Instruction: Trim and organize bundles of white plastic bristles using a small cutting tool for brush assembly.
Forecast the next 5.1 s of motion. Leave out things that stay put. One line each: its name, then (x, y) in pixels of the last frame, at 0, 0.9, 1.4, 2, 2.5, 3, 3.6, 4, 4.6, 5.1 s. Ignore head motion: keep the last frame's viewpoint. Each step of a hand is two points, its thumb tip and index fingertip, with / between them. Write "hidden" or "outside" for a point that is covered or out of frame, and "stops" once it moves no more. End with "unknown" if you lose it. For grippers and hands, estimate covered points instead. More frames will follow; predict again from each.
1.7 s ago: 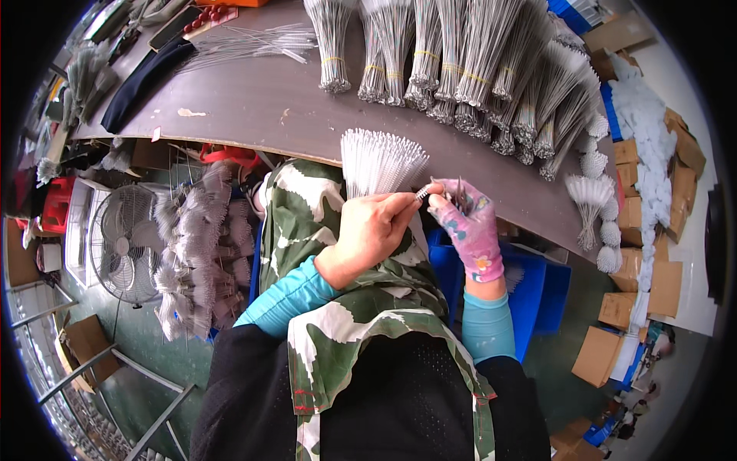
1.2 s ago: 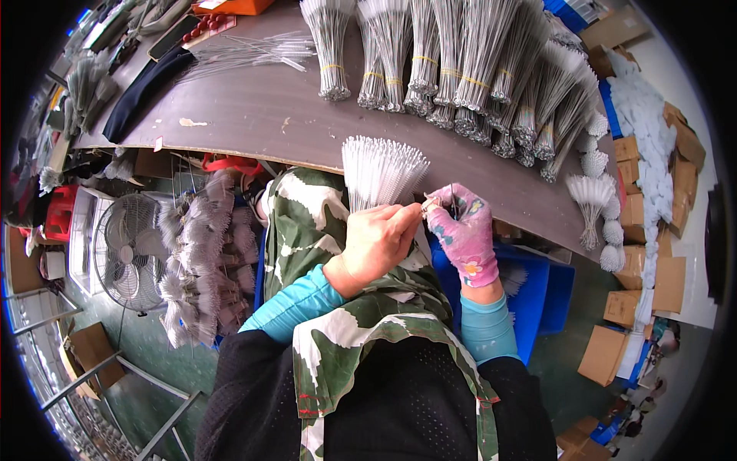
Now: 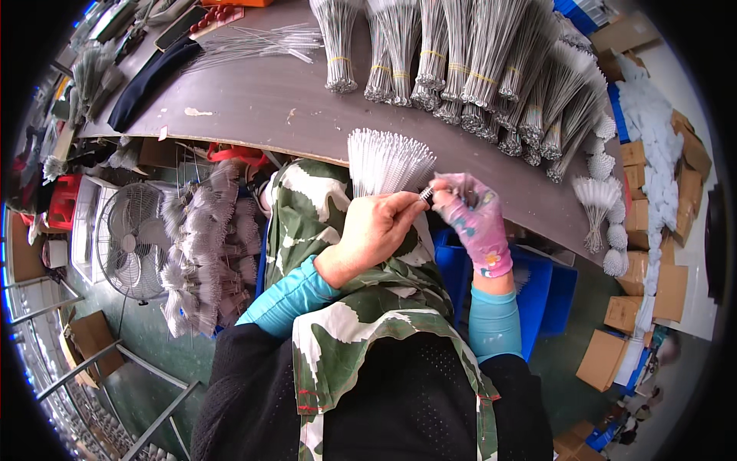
bundle of white bristle brushes: (386, 165) (384, 172) (387, 171) (384, 171) (389, 168) (391, 174) (394, 190) (400, 192) (401, 186) (406, 175)
small blue-handled snips: (463, 196) (447, 186) (448, 185) (439, 187) (438, 186) (437, 186) (438, 207) (460, 219) (450, 215) (457, 201)
right hand: (441, 191)/(440, 184) (421, 190)/(420, 180) (423, 185)/(421, 177) (415, 185)/(413, 182) (499, 132)/(493, 129) (409, 196)/(427, 154) (414, 218)/(433, 167) (444, 223)/(437, 213) (426, 213)/(427, 208) (433, 193)/(433, 190)

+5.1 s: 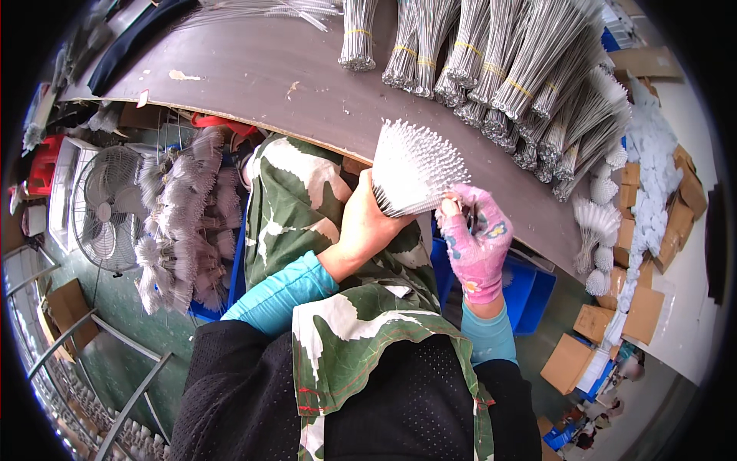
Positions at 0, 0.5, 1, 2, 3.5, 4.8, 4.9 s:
small blue-handled snips: (470, 216) (454, 241) (459, 231) (475, 227) hidden (467, 207) (466, 202)
left hand: (418, 210)/(385, 170) (406, 241)/(416, 216) (425, 228)/(417, 223) (426, 227)/(421, 227) (421, 229)/(422, 215) (411, 203)/(386, 168) (411, 202)/(388, 171)
right hand: (446, 203)/(446, 198) (437, 231)/(437, 218) (439, 229)/(444, 212) (451, 216)/(451, 218) (471, 191)/(466, 198) (445, 197)/(444, 191) (450, 196)/(448, 187)

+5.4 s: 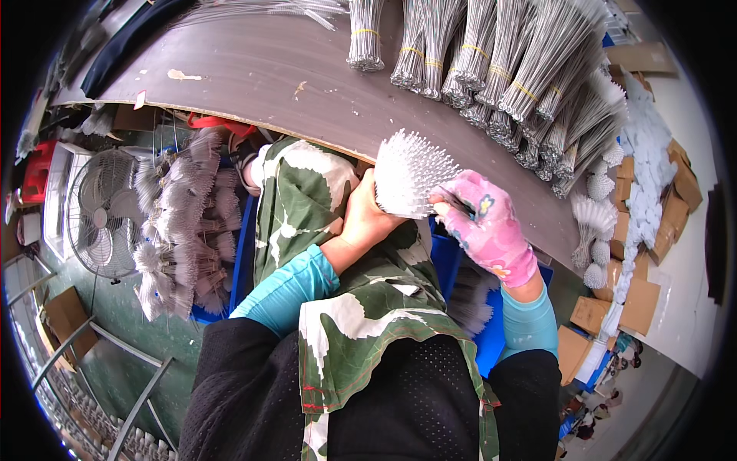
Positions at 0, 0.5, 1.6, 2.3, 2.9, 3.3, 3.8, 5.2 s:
bundle of white bristle brushes: (412, 175) (409, 173) (415, 172) (407, 170) (423, 169) (429, 173) stops
small blue-handled snips: (458, 204) (446, 203) (493, 214) (439, 186) (443, 231) (456, 232) (461, 228) (458, 233)
left hand: (418, 205)/(394, 173) (419, 210)/(394, 171) (422, 213)/(396, 170) (430, 212)/(395, 171) (404, 218)/(405, 208) (412, 223)/(409, 219) (411, 231)/(413, 228) (412, 229)/(416, 224)
right hand: (447, 207)/(444, 198) (438, 211)/(435, 189) (467, 208)/(470, 196) (430, 187)/(420, 165) (436, 217)/(429, 203) (430, 224)/(432, 217) (452, 211)/(452, 220) (437, 222)/(439, 222)

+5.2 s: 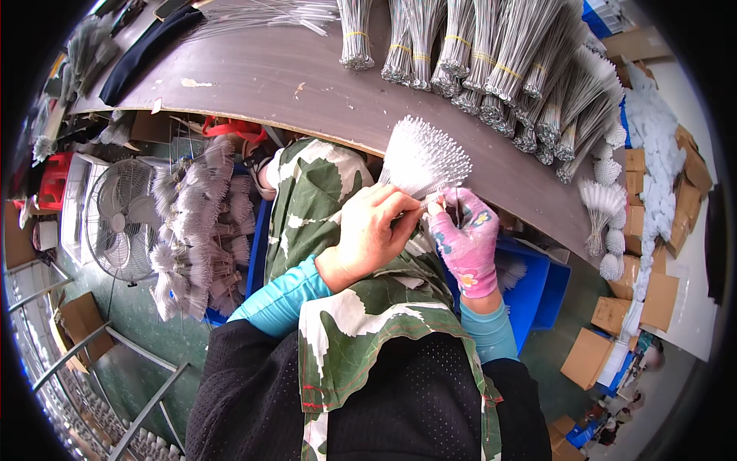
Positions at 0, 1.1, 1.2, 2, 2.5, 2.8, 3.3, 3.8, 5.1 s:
small blue-handled snips: (455, 213) (440, 210) (440, 211) (430, 219) (428, 219) (429, 218) (430, 220) (428, 221) (454, 199)
left hand: (411, 213)/(413, 207) (408, 203)/(414, 194) (409, 205)/(416, 197) (255, 291)/(258, 292) (260, 307)/(259, 308) (261, 311)/(258, 311) (264, 309)/(259, 309) (259, 313)/(252, 311) (409, 214)/(402, 176)
right hand: (433, 204)/(435, 203) (415, 208)/(418, 196) (414, 209)/(417, 197) (412, 221)/(409, 197) (412, 215)/(408, 195) (413, 214)/(410, 194) (413, 214)/(410, 196) (412, 215)/(409, 196) (434, 193)/(436, 181)

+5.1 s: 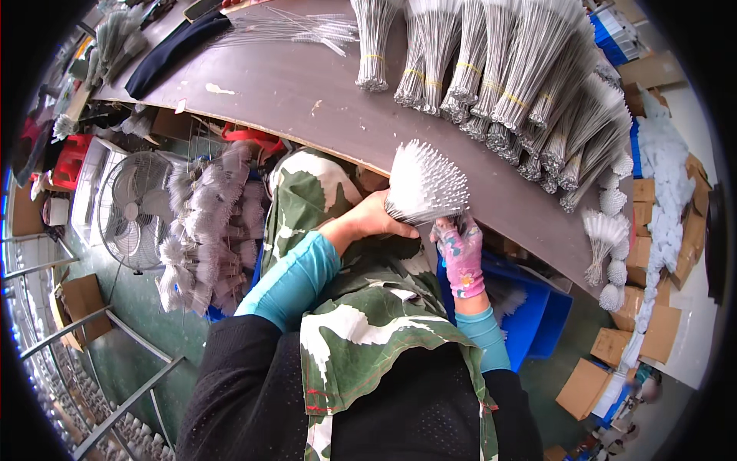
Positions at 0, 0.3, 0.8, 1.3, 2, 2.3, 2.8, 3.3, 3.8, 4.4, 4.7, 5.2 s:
small blue-handled snips: (457, 224) (459, 232) (462, 248) (449, 251) (469, 194) (473, 199) (475, 229) (465, 221) (468, 227) (476, 231) (468, 225) (519, 226)
left hand: (414, 235)/(411, 198) (409, 212)/(395, 189) (402, 208)/(387, 195) (397, 208)/(384, 192) (415, 238)/(418, 194) (413, 245)/(428, 226) (416, 233)/(412, 205) (417, 233)/(413, 204) stops
right hand: (439, 217)/(441, 205) (429, 202)/(431, 188) (467, 227)/(439, 238) (458, 228)/(433, 246) (442, 191)/(449, 171) (447, 199)/(453, 174) (448, 219)/(455, 214) (442, 218)/(454, 201) (448, 221)/(458, 205) (448, 221)/(461, 208) (450, 214)/(455, 216) (500, 208)/(500, 210)

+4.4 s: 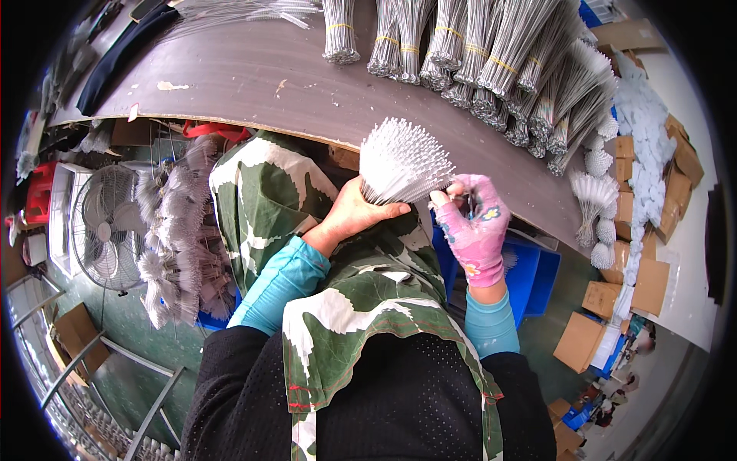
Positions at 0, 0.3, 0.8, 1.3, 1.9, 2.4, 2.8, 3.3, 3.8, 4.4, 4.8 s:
small blue-handled snips: (469, 204) (459, 197) (515, 196) (458, 204) (532, 196) (468, 188) (459, 193) (492, 186) (481, 190) (480, 207) (462, 204)
right hand: (438, 195)/(451, 180) (439, 188)/(444, 189) (492, 177)/(493, 180) (437, 190)/(444, 183) (511, 178)/(514, 177) (453, 180)/(463, 170) (440, 184)/(444, 179) (475, 169)/(482, 167) (452, 186)/(461, 169) (453, 194)/(463, 192) (438, 193)/(443, 192)

